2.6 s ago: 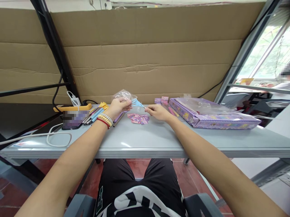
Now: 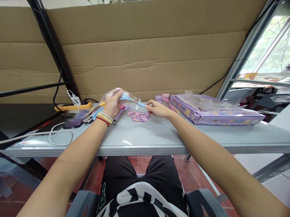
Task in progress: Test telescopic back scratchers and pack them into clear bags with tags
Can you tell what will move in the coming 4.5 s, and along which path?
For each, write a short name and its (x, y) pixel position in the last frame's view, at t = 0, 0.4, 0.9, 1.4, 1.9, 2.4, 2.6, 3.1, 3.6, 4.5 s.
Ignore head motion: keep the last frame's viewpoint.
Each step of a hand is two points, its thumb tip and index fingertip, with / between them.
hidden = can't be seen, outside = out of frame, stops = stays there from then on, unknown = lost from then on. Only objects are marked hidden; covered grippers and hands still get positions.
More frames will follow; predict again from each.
blue telescopic back scratcher: (136, 102) (132, 101) (127, 98) (127, 99) (126, 98) (129, 99) (130, 99) (133, 102) (131, 101) (135, 101)
clear plastic bag: (121, 96) (121, 94) (109, 85) (114, 93) (118, 93) (123, 93) (128, 95) (131, 100) (129, 97) (134, 94)
left hand: (124, 91)/(121, 90) (124, 87)/(123, 89) (134, 94)/(134, 96) (128, 93)/(127, 97) (130, 93)/(131, 98) (138, 102)/(138, 104) (139, 103)/(139, 106) (139, 104)/(138, 106) (136, 103)/(134, 104) (142, 109)/(139, 105)
right hand: (144, 106)/(146, 108) (140, 109)/(140, 108) (138, 111)/(137, 102) (143, 112)/(141, 100) (142, 110)/(143, 99) (139, 115)/(141, 102) (139, 117)/(139, 103) (139, 117)/(138, 101) (139, 117)/(138, 101) (139, 113)/(141, 113)

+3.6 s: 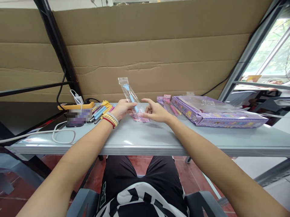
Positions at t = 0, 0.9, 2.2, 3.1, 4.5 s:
blue telescopic back scratcher: (133, 101) (137, 101) (142, 110) (141, 108) (134, 97)
clear plastic bag: (131, 98) (136, 95) (142, 106) (141, 103) (135, 91)
left hand: (138, 104)/(136, 104) (144, 109)/(141, 106) (141, 124)/(144, 117) (144, 119)/(146, 113) (136, 111)/(136, 106)
right hand: (140, 118)/(140, 102) (140, 113)/(143, 114) (144, 109)/(154, 97) (143, 121)/(143, 103) (144, 120)/(144, 113)

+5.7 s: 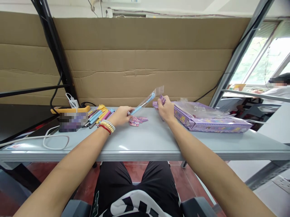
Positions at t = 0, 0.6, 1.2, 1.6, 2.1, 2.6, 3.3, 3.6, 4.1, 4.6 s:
blue telescopic back scratcher: (141, 105) (144, 108) (141, 107) (141, 107) (141, 108) (141, 109) (141, 111) (142, 111) (140, 109) (141, 105)
clear plastic bag: (146, 101) (149, 104) (148, 104) (146, 105) (145, 107) (145, 108) (144, 110) (145, 111) (142, 107) (142, 102)
purple paper tag: (163, 99) (163, 98) (171, 97) (167, 98) (164, 98) (163, 99) (161, 102) (162, 103) (155, 92) (151, 84)
left hand: (132, 116)/(136, 113) (133, 117)/(136, 116) (130, 114)/(132, 110) (130, 113)/(130, 109) (130, 114)/(131, 111) (130, 114)/(131, 111) (131, 115)/(132, 112) (131, 115)/(132, 112) (136, 119)/(135, 117) (139, 112)/(137, 112)
right hand: (159, 100)/(160, 102) (164, 99)/(165, 101) (170, 98)/(171, 96) (166, 98)/(168, 97) (162, 100)/(169, 98) (165, 98)/(164, 100) (161, 104)/(162, 101) (162, 100)/(162, 102) (158, 101)/(163, 98) (135, 124)/(134, 121)

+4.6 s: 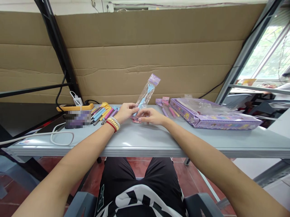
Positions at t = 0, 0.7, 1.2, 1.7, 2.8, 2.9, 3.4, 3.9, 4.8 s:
blue telescopic back scratcher: (144, 100) (146, 102) (167, 104) (166, 108) (162, 103) stops
clear plastic bag: (145, 97) (144, 97) (165, 103) (165, 107) (162, 103) stops
purple paper tag: (154, 80) (140, 82) (163, 93) (163, 99) stops
left hand: (142, 109)/(140, 108) (146, 115)/(150, 112) (142, 116)/(142, 113) (144, 119)/(143, 118) (142, 117)/(141, 115) (142, 116)/(141, 115) (118, 104)/(120, 105) (115, 107)/(116, 107) (113, 110)/(110, 109)
right hand: (138, 120)/(137, 118) (144, 114)/(153, 114) (167, 110)/(169, 111) (164, 113)/(170, 109) (154, 115)/(157, 114) (155, 115)/(158, 113) (153, 109)/(153, 108) (153, 111)/(152, 113) (153, 112)/(152, 114)

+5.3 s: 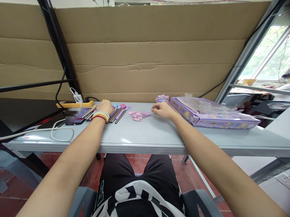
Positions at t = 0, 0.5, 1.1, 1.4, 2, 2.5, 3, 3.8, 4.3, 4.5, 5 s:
pink telescopic back scratcher: hidden hidden hidden hidden (111, 105) (114, 111) (117, 112) (118, 112) (119, 112) (120, 112) (144, 108)
left hand: (114, 107)/(110, 107) (113, 107)/(108, 107) (113, 107)/(108, 107) (113, 108)/(108, 107) (114, 103)/(110, 104) (120, 110)/(117, 110) (122, 112)/(118, 112) (123, 114)/(118, 111) (124, 114)/(120, 112) (124, 113)/(119, 112) (140, 112)/(133, 114)
right hand: (152, 110)/(152, 112) (152, 111)/(151, 113) (152, 112)/(151, 113) (152, 112)/(151, 113) (152, 112)/(151, 114) (151, 112)/(151, 114) (151, 112)/(151, 114) (151, 113)/(151, 115) (151, 113)/(151, 115) (151, 113)/(151, 115) (144, 116)/(138, 102)

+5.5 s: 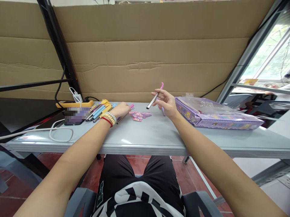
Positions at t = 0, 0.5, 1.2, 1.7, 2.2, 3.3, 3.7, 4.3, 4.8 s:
pink telescopic back scratcher: (155, 97) (153, 100) (155, 104) (156, 118) (153, 110) (160, 97) (152, 96) (153, 93) (152, 93)
pink handle grip: (131, 107) hidden hidden hidden hidden hidden hidden (120, 116) (120, 116)
left hand: (132, 108)/(130, 113) (124, 112)/(122, 111) (125, 112)/(122, 111) (139, 109)/(138, 105) (139, 100)/(137, 98) (143, 109)/(139, 109) (131, 103)/(132, 105) (96, 92)/(97, 98) (93, 93)/(94, 98)
right hand: (155, 101)/(153, 90) (153, 105)/(151, 93) (152, 102)/(152, 98) (147, 117)/(148, 113) (147, 108)/(147, 110) (166, 85)/(169, 93) (161, 88)/(161, 94) (208, 87)/(208, 89) (216, 85)/(210, 89)

